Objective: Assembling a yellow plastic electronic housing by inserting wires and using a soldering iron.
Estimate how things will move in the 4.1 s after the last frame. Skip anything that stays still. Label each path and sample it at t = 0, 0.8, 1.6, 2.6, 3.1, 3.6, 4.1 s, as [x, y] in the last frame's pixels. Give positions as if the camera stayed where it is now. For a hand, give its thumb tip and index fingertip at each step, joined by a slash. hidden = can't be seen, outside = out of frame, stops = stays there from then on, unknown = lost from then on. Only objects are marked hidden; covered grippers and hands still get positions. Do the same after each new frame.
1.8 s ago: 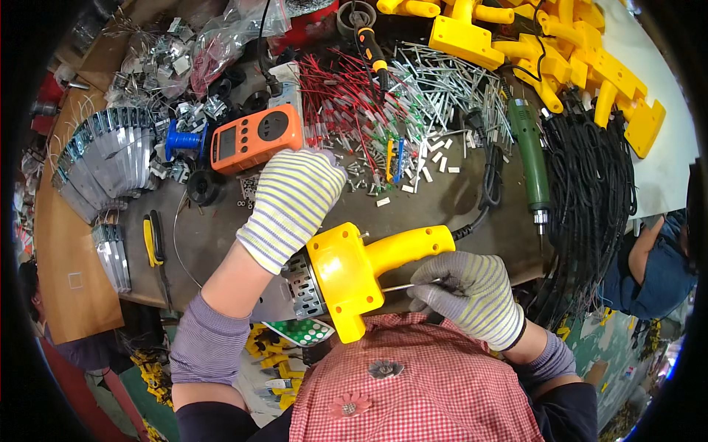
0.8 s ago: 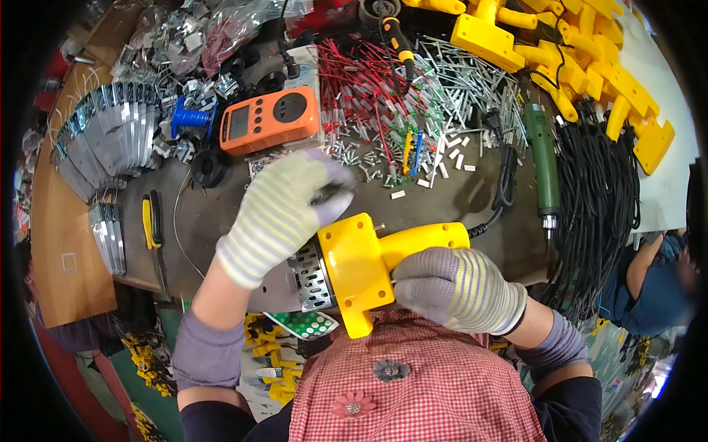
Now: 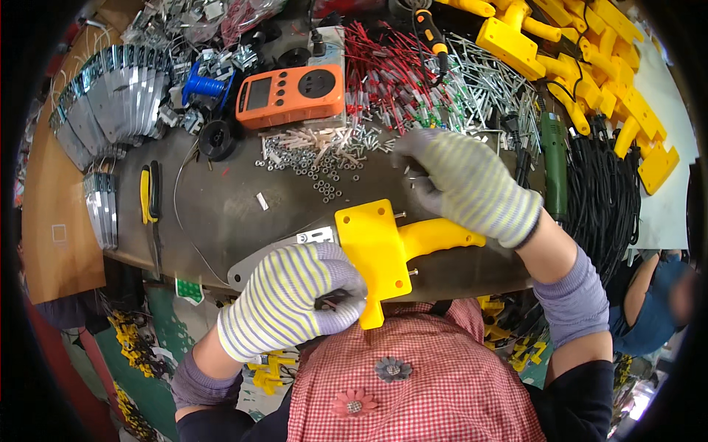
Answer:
green electric screwdriver: [555, 168] [555, 168] [555, 168] [555, 168] [554, 163] [539, 157] [540, 151]
left hand: [359, 305]/[356, 291] [378, 155]/[375, 149] [363, 190]/[364, 177] [377, 172]/[384, 158] [378, 165]/[385, 154] [445, 220]/[440, 212] [435, 248]/[446, 210]
right hand: [420, 174]/[404, 155] [414, 242]/[413, 191] [404, 175]/[399, 148] [467, 244]/[465, 227] [558, 190]/[575, 168] [531, 189]/[559, 159] [538, 184]/[567, 156]

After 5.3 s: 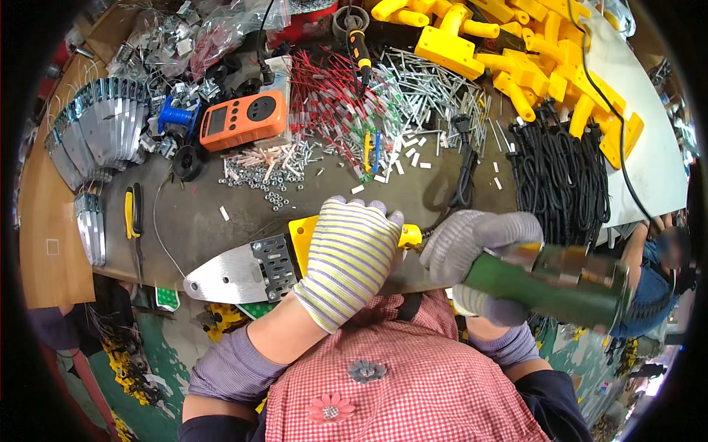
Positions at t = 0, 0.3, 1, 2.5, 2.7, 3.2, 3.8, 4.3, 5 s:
yellow pipe welder with metal plate and cord: [315, 252] [314, 252] [310, 254] [344, 257] [342, 258] [345, 268] [364, 275] [363, 278] [372, 277]
green electric screwdriver: [537, 285] [564, 261] [529, 259] [359, 432] [361, 427] outside [337, 369] [299, 359] [465, 318]
left hand: [391, 252]/[393, 221] [394, 255]/[390, 229] [391, 260]/[386, 222] [345, 246]/[327, 211] [344, 247]/[326, 213] [355, 258]/[336, 216] [365, 269]/[360, 224] [368, 273]/[361, 230] [367, 275]/[360, 230]
right hand: [495, 318]/[476, 240] [514, 231]/[458, 213] [526, 249]/[452, 180] [417, 438]/[363, 379] [413, 440]/[353, 379] [386, 390]/[356, 369] [456, 367]/[366, 335] [356, 387]/[340, 290] [473, 365]/[447, 299]

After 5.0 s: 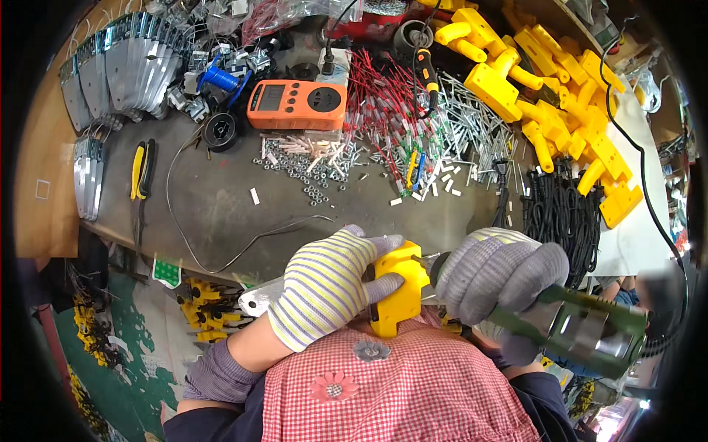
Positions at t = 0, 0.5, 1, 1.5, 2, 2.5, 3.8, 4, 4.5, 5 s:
yellow pipe welder with metal plate and cord: [399, 285] [398, 284] [389, 282] [384, 284] [385, 283] [382, 281] stops
green electric screwdriver: [548, 320] [537, 326] [538, 256] [514, 261] [501, 259] [499, 257] stops
left hand: [395, 283]/[394, 239] [398, 281]/[395, 240] [382, 279]/[379, 232] [376, 283]/[369, 239] [380, 281]/[380, 236] [298, 196]/[291, 187] [338, 276]/[338, 260] [338, 277]/[341, 260] [338, 277]/[344, 260] [331, 276]/[344, 262]
right hand: [517, 361]/[503, 312] [553, 338]/[522, 288] [596, 249]/[581, 226] [566, 254]/[551, 236] [552, 247]/[536, 230] [551, 247]/[536, 229] [548, 244]/[536, 235] [548, 243]/[536, 233] [549, 242]/[536, 233] [543, 238]/[537, 229]

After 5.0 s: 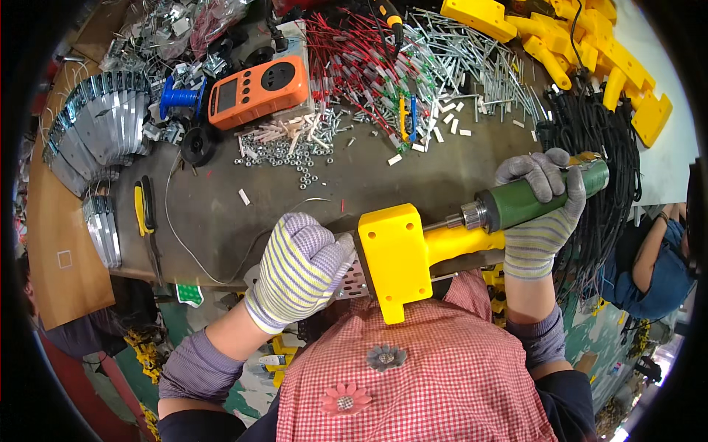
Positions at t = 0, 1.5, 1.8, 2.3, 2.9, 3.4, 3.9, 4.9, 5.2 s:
yellow pipe welder with metal plate and cord: [395, 257] [392, 253] [392, 253] [392, 253] [392, 253] [392, 253] [389, 251] [308, 245] [306, 233]
green electric screwdriver: [529, 198] [538, 263] [539, 261] [538, 258] [535, 258] [533, 256] [531, 255] [626, 167] [552, 146]
left hand: [342, 260]/[350, 243] [268, 203]/[270, 196] [234, 169]/[230, 156] [324, 270]/[319, 265] [360, 296]/[349, 295] [358, 301]/[355, 291] [350, 297]/[357, 284] [279, 294]/[258, 234] [274, 287]/[255, 223]
right hand: [579, 170]/[570, 160] [596, 246]/[574, 224] [595, 242]/[573, 221] [595, 234]/[571, 215] [591, 229]/[572, 223] [591, 227]/[570, 222] [587, 224]/[565, 218] [585, 154]/[591, 114] [534, 136]/[551, 103]

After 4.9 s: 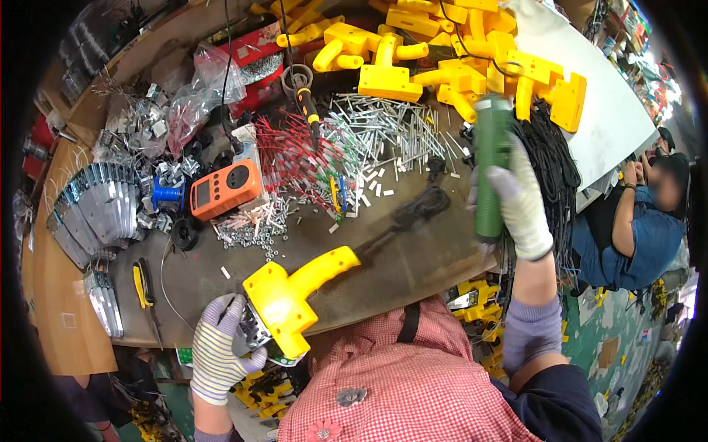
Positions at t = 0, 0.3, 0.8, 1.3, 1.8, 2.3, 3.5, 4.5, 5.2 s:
yellow pipe welder with metal plate and cord: [280, 304] [278, 295] [271, 282] [251, 268] [264, 265] [260, 262] [259, 259] [253, 262] [250, 264]
green electric screwdriver: [491, 166] [461, 174] [435, 160] stops
black round dial knob: [184, 232] [184, 232] [184, 232] [184, 232] [184, 232] [184, 232] [258, 239] [257, 251] [241, 259]
left hand: [264, 348]/[240, 299] [260, 344]/[237, 292] [249, 333]/[231, 286] [223, 310]/[209, 287] [225, 289]/[219, 272] [182, 252]/[176, 242] [275, 308]/[224, 262] stops
right hand: [487, 171]/[489, 134] [457, 173]/[465, 139] [439, 139]/[429, 116] [267, 98]/[257, 79] [248, 153]/[240, 160] [246, 166]/[242, 167] [244, 240]/[251, 223] [259, 260]/[256, 242] [249, 269]/[243, 261]

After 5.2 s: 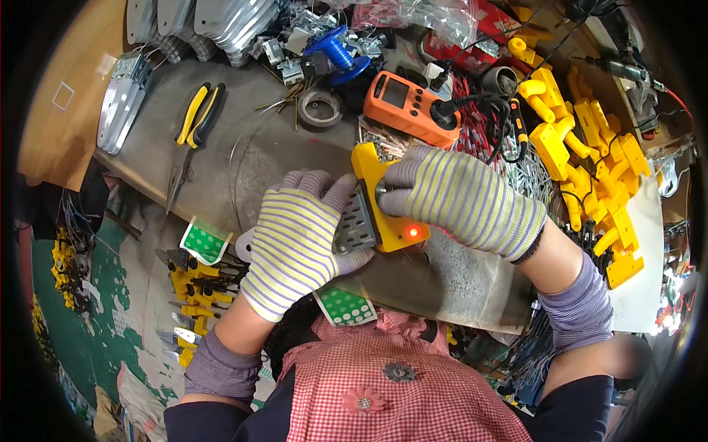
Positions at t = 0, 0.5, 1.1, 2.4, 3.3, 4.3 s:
yellow pipe welder with metal plate and cord: [391, 204] [390, 214] [398, 210] [398, 210] [400, 202] [174, 323]
green and white dot sticker sheet: [346, 306] [346, 306] [346, 306] [323, 296] [342, 306] [342, 306]
left hand: [359, 255]/[343, 177] [359, 255]/[342, 184] [354, 249]/[331, 189] [342, 311]/[342, 297] [341, 245]/[350, 164] [66, 353]/[72, 346]
right hand: [402, 215]/[398, 200] [342, 171]/[370, 151] [340, 134]/[353, 122] [361, 308]/[369, 297] [486, 157]/[488, 130] [272, 325]/[241, 253]

